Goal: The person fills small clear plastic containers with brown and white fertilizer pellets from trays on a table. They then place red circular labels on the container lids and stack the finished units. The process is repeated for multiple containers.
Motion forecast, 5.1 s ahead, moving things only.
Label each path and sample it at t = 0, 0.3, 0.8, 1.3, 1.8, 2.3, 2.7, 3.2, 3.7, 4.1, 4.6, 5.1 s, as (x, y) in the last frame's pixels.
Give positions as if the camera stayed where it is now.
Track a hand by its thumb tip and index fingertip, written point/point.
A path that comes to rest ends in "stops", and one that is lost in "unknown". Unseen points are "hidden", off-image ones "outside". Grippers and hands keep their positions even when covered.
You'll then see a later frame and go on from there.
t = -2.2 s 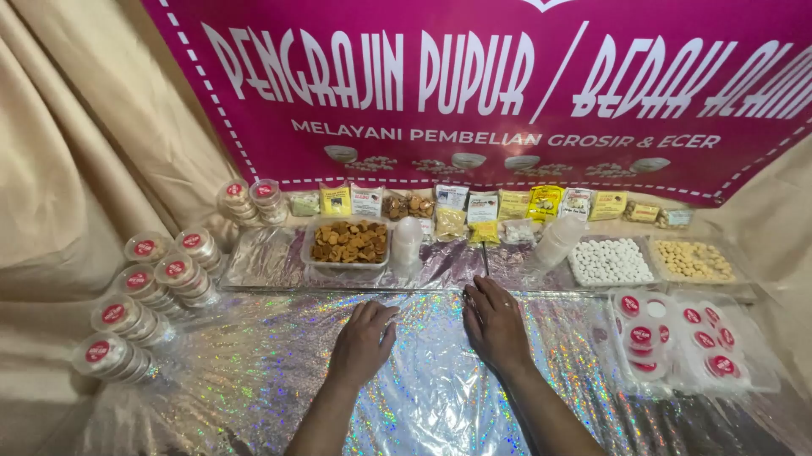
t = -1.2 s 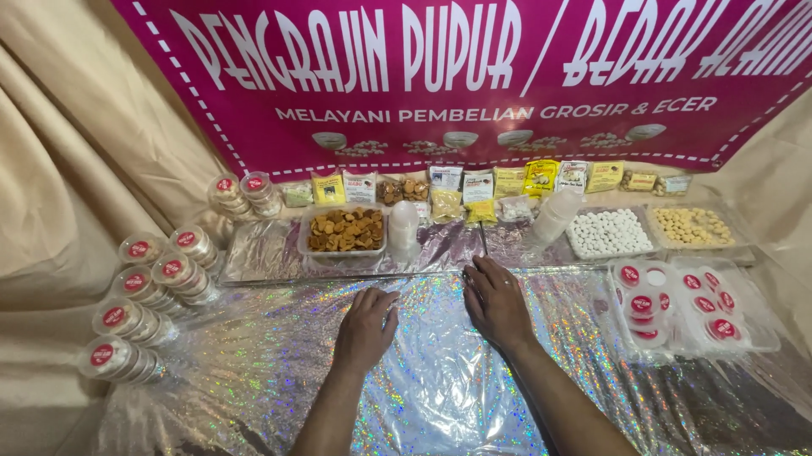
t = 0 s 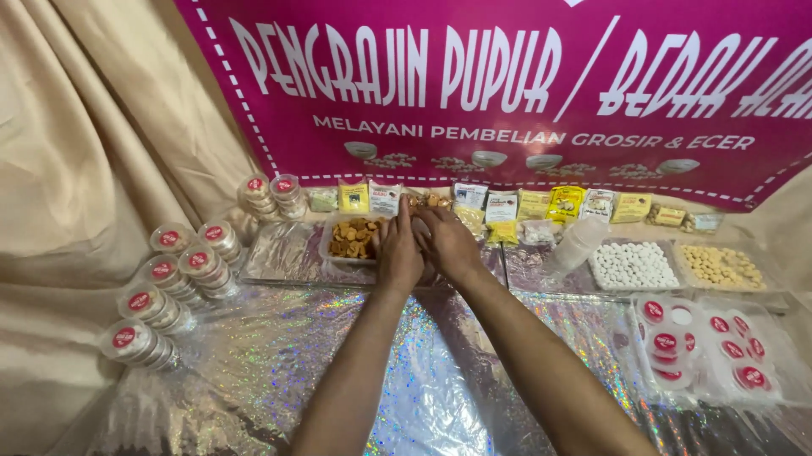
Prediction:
small clear plastic cup: (420, 225) (419, 226) (427, 197) (459, 241) (487, 266) (489, 277) (490, 278) (486, 276) (444, 270) (403, 274) (385, 275) (382, 275)
left hand: (414, 250)/(401, 196) (411, 250)/(398, 196) (434, 228)/(413, 189) (462, 257)/(446, 226) (486, 285)/(482, 252) (487, 290)/(488, 261) (486, 291)/(488, 262) (485, 291)/(482, 251) (444, 287)/(431, 248) (403, 295)/(386, 257) (386, 295)/(369, 261) (389, 294)/(366, 261)
right hand: (413, 237)/(412, 215) (414, 236)/(411, 215) (429, 203)/(435, 171) (468, 254)/(476, 231) (499, 282)/(504, 261) (496, 291)/(504, 270) (494, 292)/(504, 271) (493, 290)/(503, 270) (453, 288)/(458, 265) (412, 298)/(418, 272) (389, 303)/(395, 275) (391, 298)/(396, 272)

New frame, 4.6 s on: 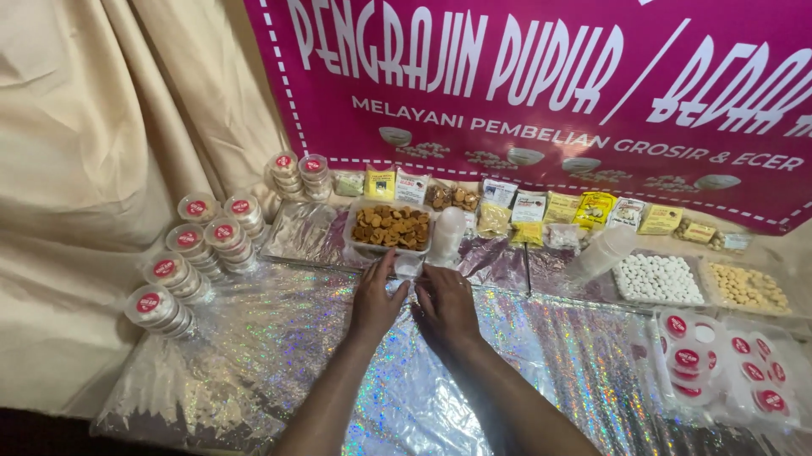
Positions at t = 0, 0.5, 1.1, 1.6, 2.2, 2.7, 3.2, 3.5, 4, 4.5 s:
small clear plastic cup: (407, 265) (404, 265) (405, 265) (392, 264) stops
left hand: (407, 285)/(393, 249) (410, 284)/(389, 249) (408, 282)/(384, 244) (408, 285)/(368, 242) (401, 291)/(384, 260) stops
right hand: (411, 293)/(419, 266) (413, 288)/(419, 263) (422, 279)/(420, 261) (396, 247)/(393, 240) (392, 246)/(383, 238) (394, 242)/(393, 238) (397, 247)/(398, 241) (401, 260)/(402, 253) (404, 271)/(404, 266) (400, 274)/(400, 271)

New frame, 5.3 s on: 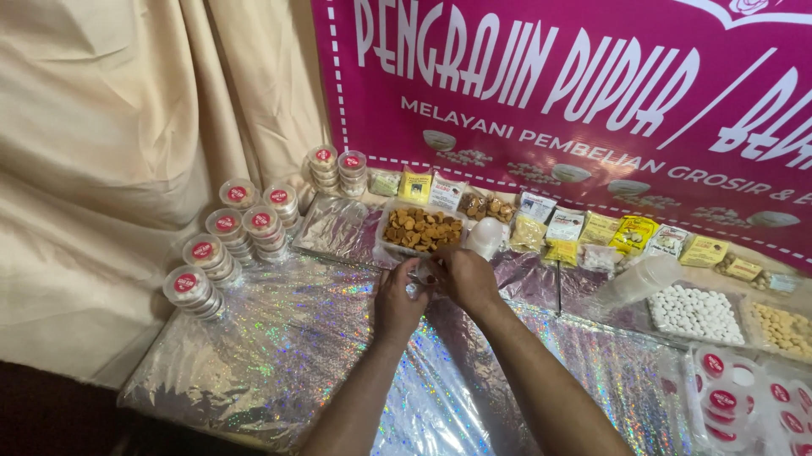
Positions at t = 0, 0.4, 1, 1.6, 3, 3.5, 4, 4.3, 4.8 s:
right hand: (429, 264)/(431, 264) (434, 250)/(432, 231) (432, 242)/(428, 230) (431, 241)/(429, 233) (433, 247)/(432, 239) (542, 307)/(542, 298) (573, 320)/(578, 307) stops

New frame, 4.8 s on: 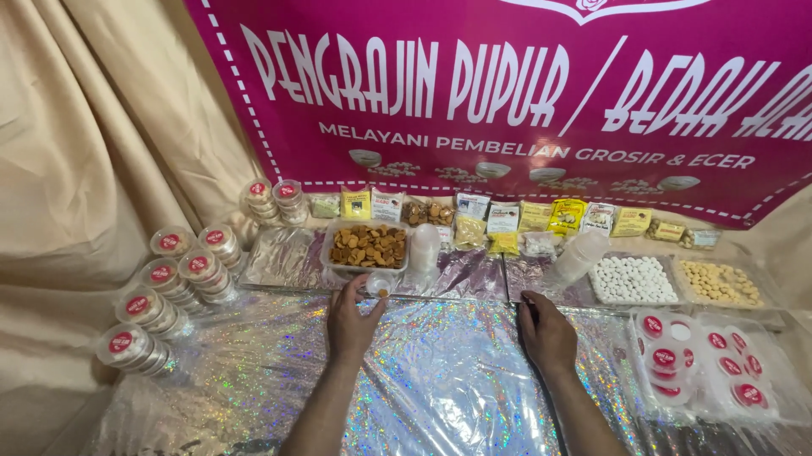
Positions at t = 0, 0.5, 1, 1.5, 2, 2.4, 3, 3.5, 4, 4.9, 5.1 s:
small clear plastic cup: (377, 286) (377, 287) (379, 287) (377, 287) (379, 287) (380, 288) (377, 288) (368, 287) (366, 287) stops
flat brown pellet: (382, 293) (382, 293) (382, 293) (382, 294) (383, 294) (383, 295) (379, 296) (370, 294) (370, 293) (364, 291) (363, 292)
left hand: (387, 304)/(366, 279) (384, 303)/(367, 277) (383, 303)/(366, 277) (383, 303)/(367, 277) (384, 303)/(367, 278) (386, 307)/(367, 281) (381, 305)/(365, 279) (373, 305)/(355, 279) (374, 303)/(355, 277) stops
right hand: (523, 306)/(525, 292) (523, 307)/(525, 293) (524, 307)/(524, 292) (523, 308)/(525, 293) (524, 307)/(525, 294) (525, 307)/(524, 294) (480, 295)/(478, 285) (402, 278)/(400, 269) (386, 274)/(387, 268) (385, 272)/(380, 261) (375, 281)/(367, 271)

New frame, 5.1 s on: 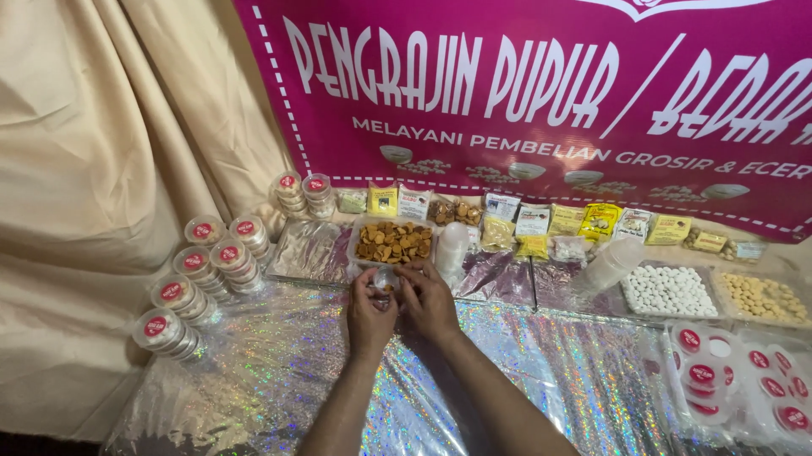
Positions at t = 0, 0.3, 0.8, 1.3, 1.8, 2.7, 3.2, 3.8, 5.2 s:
right hand: (402, 279)/(394, 269) (393, 291)/(392, 284) (398, 292)/(395, 285) (412, 272)/(411, 266) (399, 269)/(402, 266) (399, 265)/(402, 267) (400, 260)/(401, 254) (401, 262)/(403, 258) (381, 283)/(380, 281)

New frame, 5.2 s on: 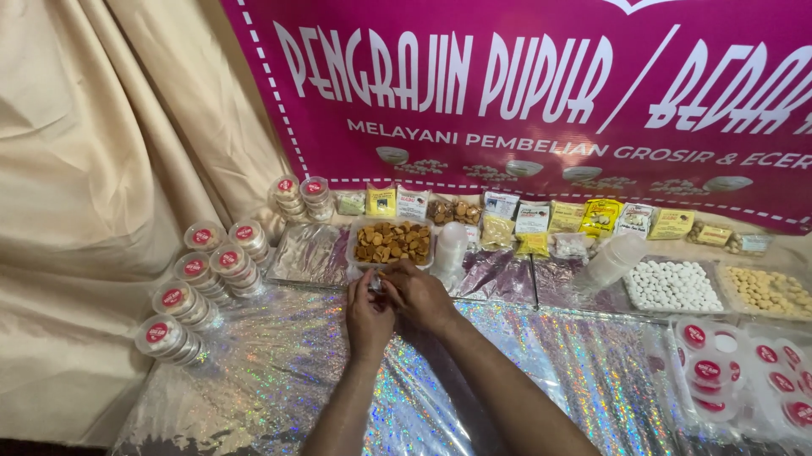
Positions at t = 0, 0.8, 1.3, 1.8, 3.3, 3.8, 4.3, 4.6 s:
right hand: (381, 284)/(380, 282) (391, 281)/(386, 279) (410, 275)/(406, 270) (408, 266)/(409, 257) (397, 273)/(397, 266) (383, 292)/(378, 293) (384, 290)/(380, 287) (392, 275)/(390, 270)

